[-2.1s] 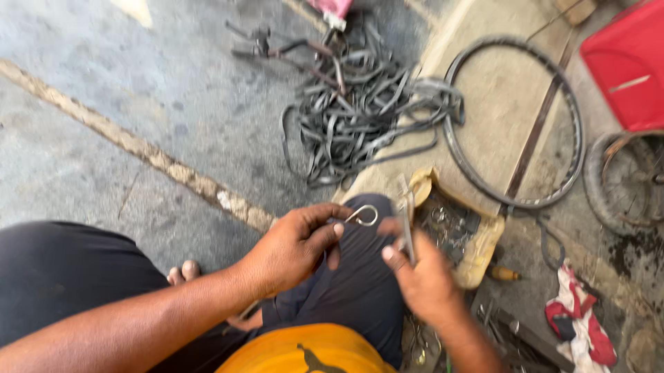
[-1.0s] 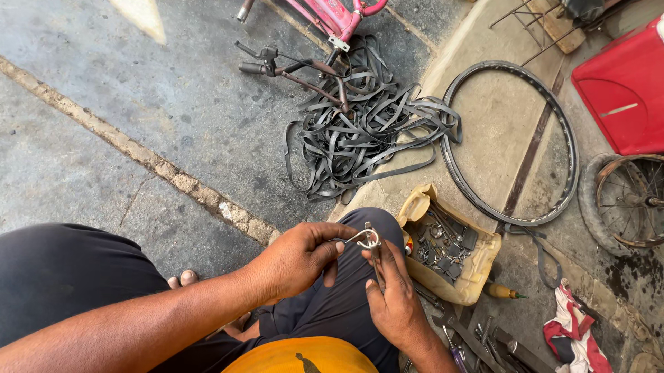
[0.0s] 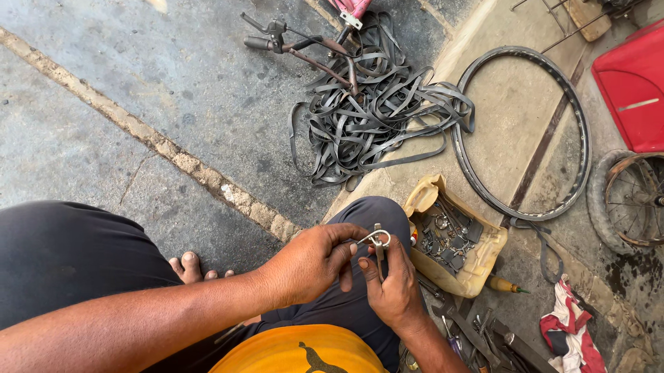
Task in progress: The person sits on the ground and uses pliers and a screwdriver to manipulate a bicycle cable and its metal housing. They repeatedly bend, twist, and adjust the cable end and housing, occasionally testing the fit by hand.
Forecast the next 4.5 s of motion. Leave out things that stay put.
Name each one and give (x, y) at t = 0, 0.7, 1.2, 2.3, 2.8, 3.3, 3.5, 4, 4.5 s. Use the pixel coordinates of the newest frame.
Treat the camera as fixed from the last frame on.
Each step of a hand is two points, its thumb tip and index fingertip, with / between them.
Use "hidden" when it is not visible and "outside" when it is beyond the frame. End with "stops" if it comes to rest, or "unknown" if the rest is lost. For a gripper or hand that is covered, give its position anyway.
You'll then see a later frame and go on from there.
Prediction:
thin metal wire with looped end: (369, 236) (361, 213) (360, 230) (349, 263) (350, 264) (350, 261) (350, 261) (364, 262) (362, 262)
metal pliers: (381, 256) (376, 244) (382, 247) (378, 276) (380, 276) (379, 276) (379, 277) (386, 276) (387, 275)
left hand: (354, 248)/(368, 238) (346, 225)/(362, 214) (347, 237)/(361, 228) (339, 268)/(350, 262) (338, 269)/(351, 264) (338, 266)/(350, 259) (339, 266)/(353, 258) (350, 268)/(362, 256) (353, 272)/(341, 268)
right hand: (359, 259)/(372, 241) (364, 266)/(363, 238) (390, 267)/(388, 235) (400, 288)/(393, 266) (398, 288)/(402, 276) (399, 289)/(390, 260) (397, 289)/(398, 272) (390, 283)/(403, 277) (387, 279)/(397, 275)

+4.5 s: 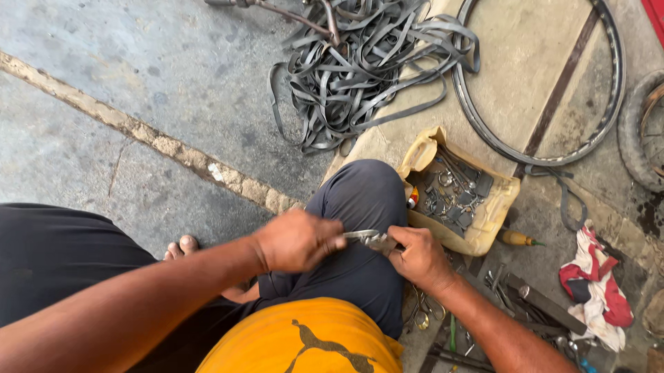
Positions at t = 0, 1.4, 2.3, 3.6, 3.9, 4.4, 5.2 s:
thin metal wire with looped end: (353, 234) (348, 236) (347, 226) (367, 234) (367, 229) (362, 228) (350, 197)
metal pliers: (383, 243) (376, 249) (396, 233) (379, 248) (379, 242) (374, 240) (368, 215)
left hand: (343, 245)/(332, 242) (342, 244)/(336, 236) (339, 228)/(339, 228) (357, 244)/(363, 236) (356, 238)/(359, 238) (350, 236)/(348, 249) (340, 205)/(345, 201)
right hand: (384, 247)/(394, 243) (380, 254)/(391, 246) (389, 246)/(384, 223) (360, 245)/(364, 236) (361, 239)/(367, 235) (354, 232)/(365, 235) (348, 226)/(351, 216)

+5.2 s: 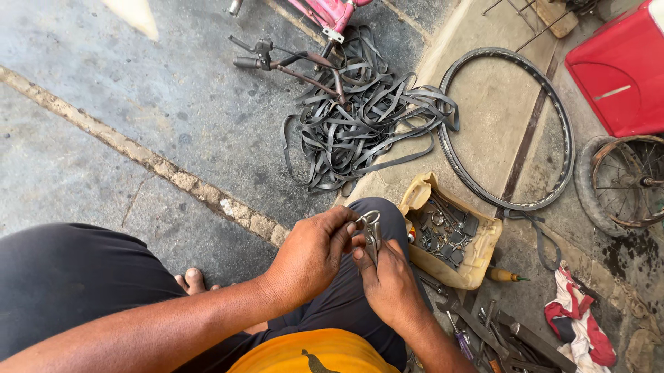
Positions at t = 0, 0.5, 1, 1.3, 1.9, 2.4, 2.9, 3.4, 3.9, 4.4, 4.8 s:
thin metal wire with looped end: (361, 219) (353, 212) (346, 209) (355, 212) (359, 217) (361, 224) (368, 228) (355, 219) (353, 257) (354, 270) (355, 261)
metal pliers: (372, 240) (366, 237) (360, 236) (369, 228) (370, 230) (370, 232) (375, 234) (385, 236) (384, 278) (384, 287) (378, 284)
left hand: (353, 225)/(356, 223) (345, 220)/(350, 224) (361, 224)/(340, 227) (358, 221)/(347, 233) (361, 227)/(360, 238) (362, 233)/(367, 236) (366, 241)/(367, 245) (361, 247)/(365, 237) (352, 273)/(343, 282) (355, 285)/(349, 296) (373, 300)/(342, 269)
right hand: (355, 250)/(357, 241) (355, 247)/(359, 243) (347, 235)/(353, 242) (354, 235)/(360, 239) (363, 235)/(366, 202) (359, 227)/(363, 210) (360, 227)/(365, 220) (374, 263)/(374, 260) (376, 291)/(366, 277) (371, 298)/(359, 282) (358, 295)/(365, 295)

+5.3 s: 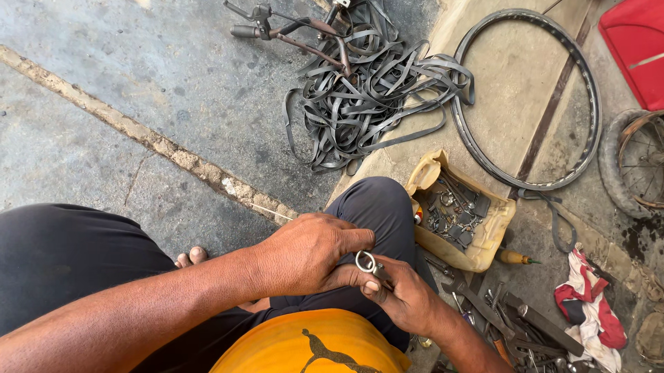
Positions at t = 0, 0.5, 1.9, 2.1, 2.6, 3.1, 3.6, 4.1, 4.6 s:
thin metal wire with looped end: (359, 255) (363, 254) (370, 289) (369, 296) (362, 298) (362, 299) (362, 300) (362, 306) (363, 297)
metal pliers: (381, 274) (381, 268) (388, 298) (387, 306) (387, 311) (388, 313) (388, 314) (388, 319) (391, 314)
left hand: (372, 290)/(355, 256) (372, 289)/(373, 251) (366, 331)/(364, 299) (368, 336)/(369, 313) (363, 329)/(359, 318) (363, 332)/(361, 319) (362, 329)/(360, 310) (360, 338)/(366, 313) (367, 330)/(364, 307)
right hand: (362, 284)/(357, 276) (374, 263)/(371, 235) (382, 324)/(357, 329) (379, 337)/(354, 335) (381, 346)/(356, 339) (385, 344)/(363, 336) (386, 344)/(363, 342) (394, 347)/(402, 363) (387, 340)/(374, 327)

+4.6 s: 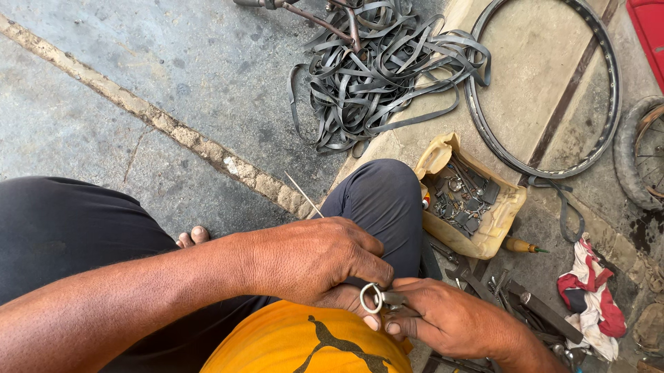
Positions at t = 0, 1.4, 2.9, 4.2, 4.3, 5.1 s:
thin metal wire with looped end: (369, 286) (373, 274) (370, 262) (373, 182) (374, 184) (375, 196)
metal pliers: (394, 301) (395, 295) (379, 279) (381, 213) (383, 214) (383, 228)
left hand: (372, 319)/(370, 295) (372, 322)/(382, 288) (383, 297)/(369, 259) (366, 191)/(364, 184) (365, 194)/(365, 188) (378, 211)/(382, 188)
right hand: (390, 327)/(376, 313) (388, 333)/(372, 316) (359, 291)/(363, 297) (375, 235)/(371, 211) (374, 234)/(371, 207) (377, 248)/(367, 244)

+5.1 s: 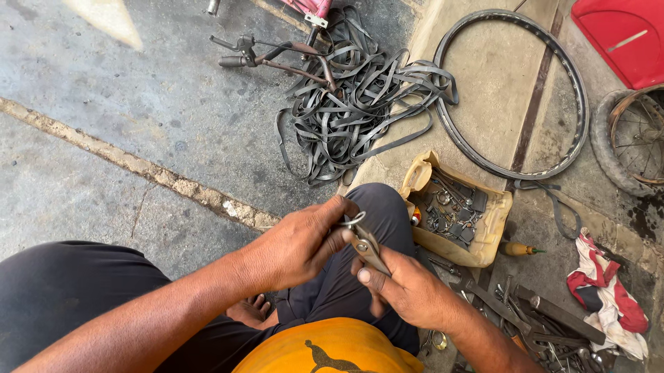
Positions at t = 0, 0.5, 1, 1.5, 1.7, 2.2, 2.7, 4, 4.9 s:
thin metal wire with looped end: (349, 222) (346, 222) (346, 218) (342, 216) (343, 218) (342, 214) (344, 197) (307, 181) (316, 167)
metal pliers: (368, 251) (362, 253) (365, 243) (364, 242) (365, 244) (362, 238) (364, 219) (311, 188) (328, 180)
left hand: (353, 235)/(354, 213) (366, 239)/(368, 218) (357, 232)/(372, 218) (353, 234)/(371, 215) (355, 237)/(370, 218) (353, 236)/(362, 213) (337, 207)/(338, 208) (312, 192)/(299, 193) (308, 173)/(308, 174)
right hand: (364, 271)/(356, 269) (344, 256)/(350, 264) (349, 255)/(350, 253) (354, 256)/(358, 236) (354, 261)/(358, 247) (352, 242)/(360, 247) (358, 238)/(356, 224) (303, 204)/(311, 201) (321, 198)/(316, 190)

